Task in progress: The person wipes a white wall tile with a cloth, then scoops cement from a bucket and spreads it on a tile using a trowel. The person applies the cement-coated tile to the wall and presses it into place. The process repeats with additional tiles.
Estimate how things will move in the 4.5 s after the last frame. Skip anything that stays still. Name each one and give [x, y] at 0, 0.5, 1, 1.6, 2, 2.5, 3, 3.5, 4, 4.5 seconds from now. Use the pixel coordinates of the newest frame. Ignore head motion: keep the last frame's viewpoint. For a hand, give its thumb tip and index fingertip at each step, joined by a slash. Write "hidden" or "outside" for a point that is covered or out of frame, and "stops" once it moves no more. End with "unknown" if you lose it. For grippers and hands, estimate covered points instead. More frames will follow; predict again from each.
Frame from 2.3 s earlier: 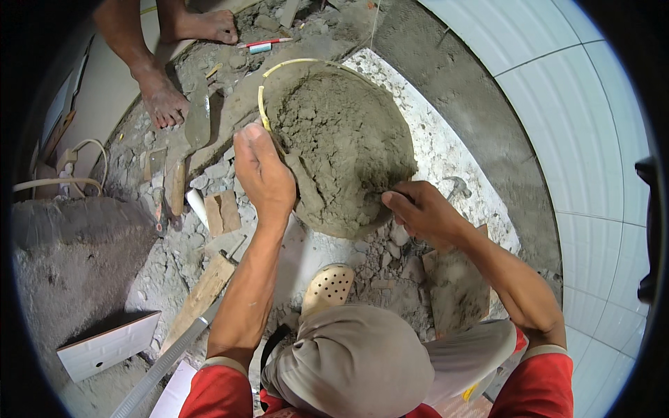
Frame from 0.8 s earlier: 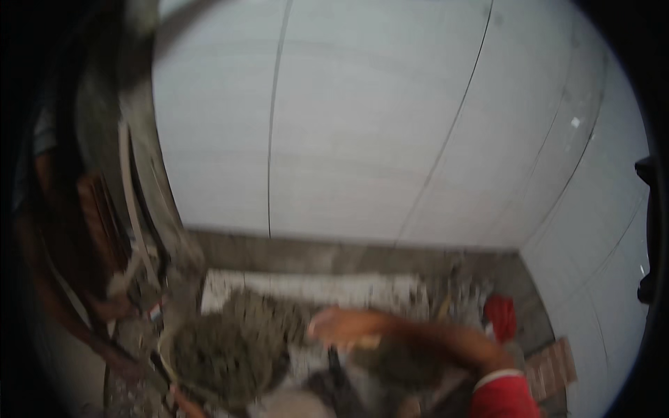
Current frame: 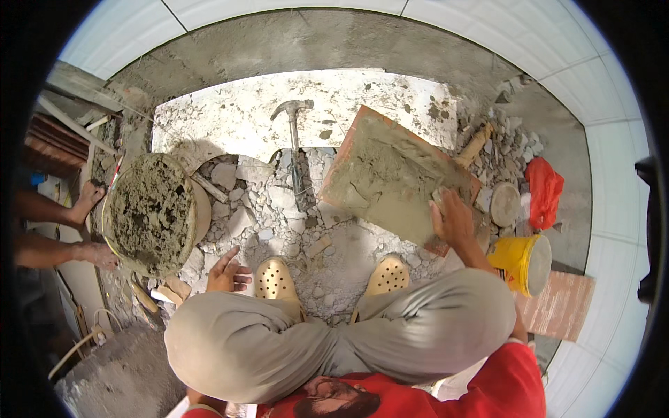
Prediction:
steel trowel with wooden handle: [435, 190] [445, 167] [434, 200] [341, 183] [243, 171] [129, 167] [186, 206] [176, 218] [170, 222] [165, 218]
left hand: [231, 264]/[233, 252] [215, 275]/[212, 262] [185, 289]/[184, 279] [145, 273]/[150, 261] [134, 262]/[140, 253] [152, 269]/[152, 259] [154, 268]/[155, 259] [153, 270]/[158, 260] [156, 271]/[157, 261] [154, 274]/[152, 262]
right hand: [434, 203]/[440, 187] [459, 208]/[460, 208] [461, 220]/[463, 221] [485, 183]/[491, 176] [488, 158]/[494, 148] [143, 153]/[145, 135] [183, 193]/[193, 181] [176, 215]/[191, 212] [170, 221]/[188, 225] [165, 219]/[186, 225]

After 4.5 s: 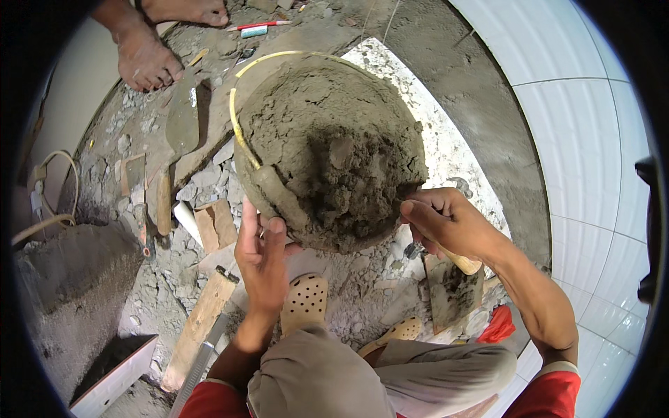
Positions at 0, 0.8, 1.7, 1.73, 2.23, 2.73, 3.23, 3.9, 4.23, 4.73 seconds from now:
steel trowel with wooden handle: [383, 191] [516, 281] [479, 305] [484, 302] [461, 309] [474, 316] [462, 298] [472, 275] [476, 284] [463, 302]
left hand: [277, 219]/[257, 187] [255, 228]/[246, 208] [306, 248]/[302, 230] [305, 248]/[302, 230] [315, 247]/[311, 231] [369, 255]/[369, 242] [461, 267]/[452, 256] [417, 244]/[416, 237] [423, 242]/[425, 239] [417, 234]/[418, 238]
right hand: [405, 206]/[421, 235] [526, 317]/[518, 308] [467, 331]/[472, 327] [471, 331]/[475, 328] [462, 324]/[460, 328] [477, 333]/[475, 337] [463, 309]/[461, 314] [478, 288]/[482, 289] [486, 293]/[484, 301] [464, 315]/[463, 324]

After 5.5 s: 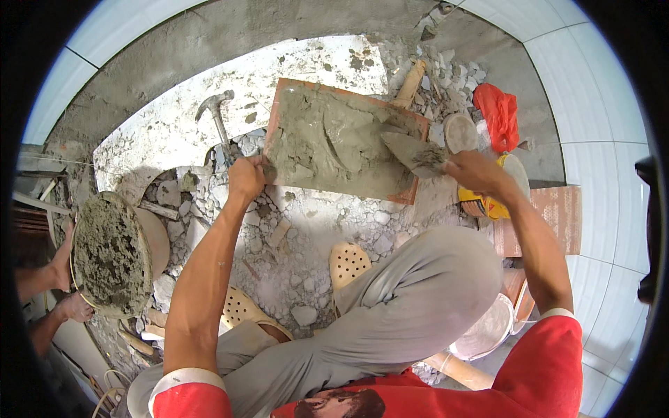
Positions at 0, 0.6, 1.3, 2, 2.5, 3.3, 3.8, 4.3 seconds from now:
steel trowel with wooden handle: [420, 157] [425, 149] [399, 154] [364, 168] [342, 168] [411, 161] [415, 141] [417, 166]
right hand: [449, 163]/[462, 177] [448, 160]/[458, 167] [419, 169]/[433, 183] [376, 190]/[380, 208] [350, 186]/[364, 198] [424, 187]/[431, 183] [441, 143]/[456, 158] [432, 174]/[447, 181]

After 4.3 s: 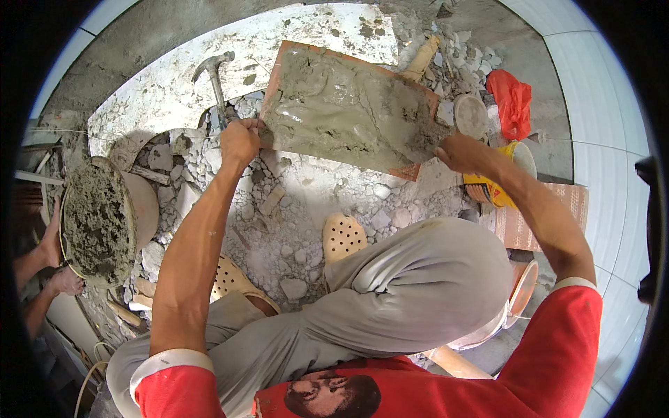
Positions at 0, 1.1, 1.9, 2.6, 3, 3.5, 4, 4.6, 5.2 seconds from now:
steel trowel with wooden handle: [423, 141] [404, 98] [425, 139] [419, 151] [423, 146] [418, 130] [427, 130] [425, 160] [434, 156]
right hand: [438, 151]/[453, 161] [426, 102]/[447, 118] [444, 149]/[458, 153] [430, 174]/[436, 173] [431, 165]/[439, 169] [435, 157]/[442, 163] [437, 152]/[440, 167] [435, 183]/[442, 188] [450, 177]/[453, 194]

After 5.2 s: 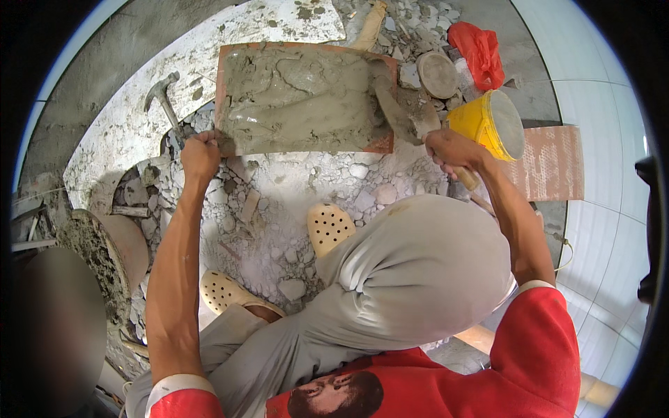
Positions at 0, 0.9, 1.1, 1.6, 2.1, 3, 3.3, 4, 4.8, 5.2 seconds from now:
steel trowel with wooden handle: [406, 122] [406, 126] [416, 132] [402, 118] [308, 75] [298, 67] [310, 59] [299, 102] [304, 88] [283, 111]
left hand: [212, 141]/[217, 135] [213, 139]/[217, 134] [213, 139]/[218, 134] [217, 140]/[218, 138] [219, 146]/[224, 139] [222, 145]/[224, 140] stops
right hand: [427, 141]/[435, 158] [431, 151]/[439, 148] [448, 152]/[454, 148] [426, 137]/[433, 129] [337, 81]/[342, 75] [312, 70]/[334, 68] [333, 63]/[354, 78] [316, 109]/[344, 117] [334, 90]/[353, 87] [313, 107]/[332, 101]

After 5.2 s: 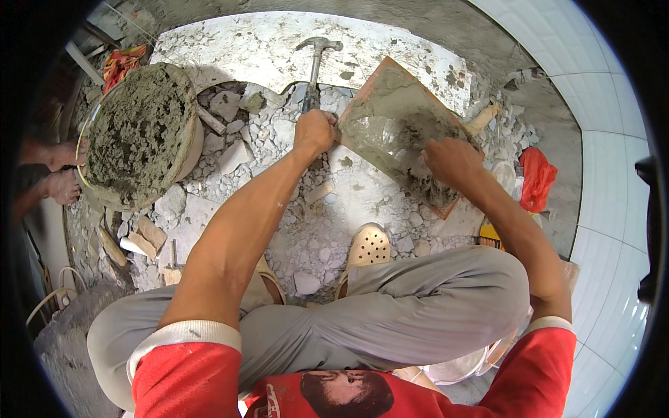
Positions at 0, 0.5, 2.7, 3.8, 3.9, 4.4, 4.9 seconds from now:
steel trowel with wooden handle: [402, 140] [407, 119] [461, 168] [456, 168] [452, 175] [457, 150] [458, 184]
right hand: [427, 153]/[440, 159] [436, 136]/[439, 141] [480, 187]/[484, 203] [471, 189]/[478, 202] [472, 194]/[477, 201] [475, 166]/[480, 173] [479, 200]/[487, 205]

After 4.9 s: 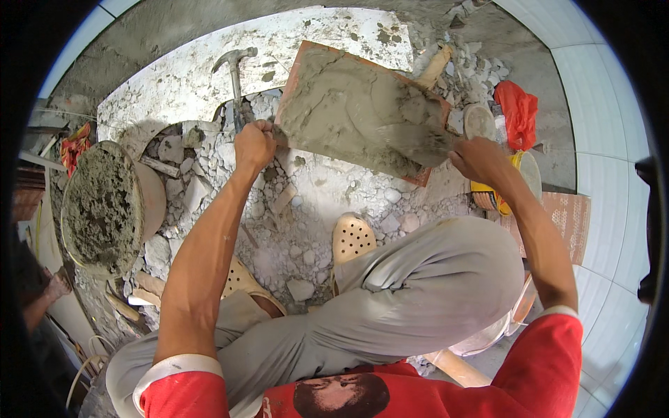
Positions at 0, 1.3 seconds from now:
steel trowel with wooden handle: [426, 145] [418, 134]
right hand: [455, 156]/[465, 158] [437, 157]/[444, 161]

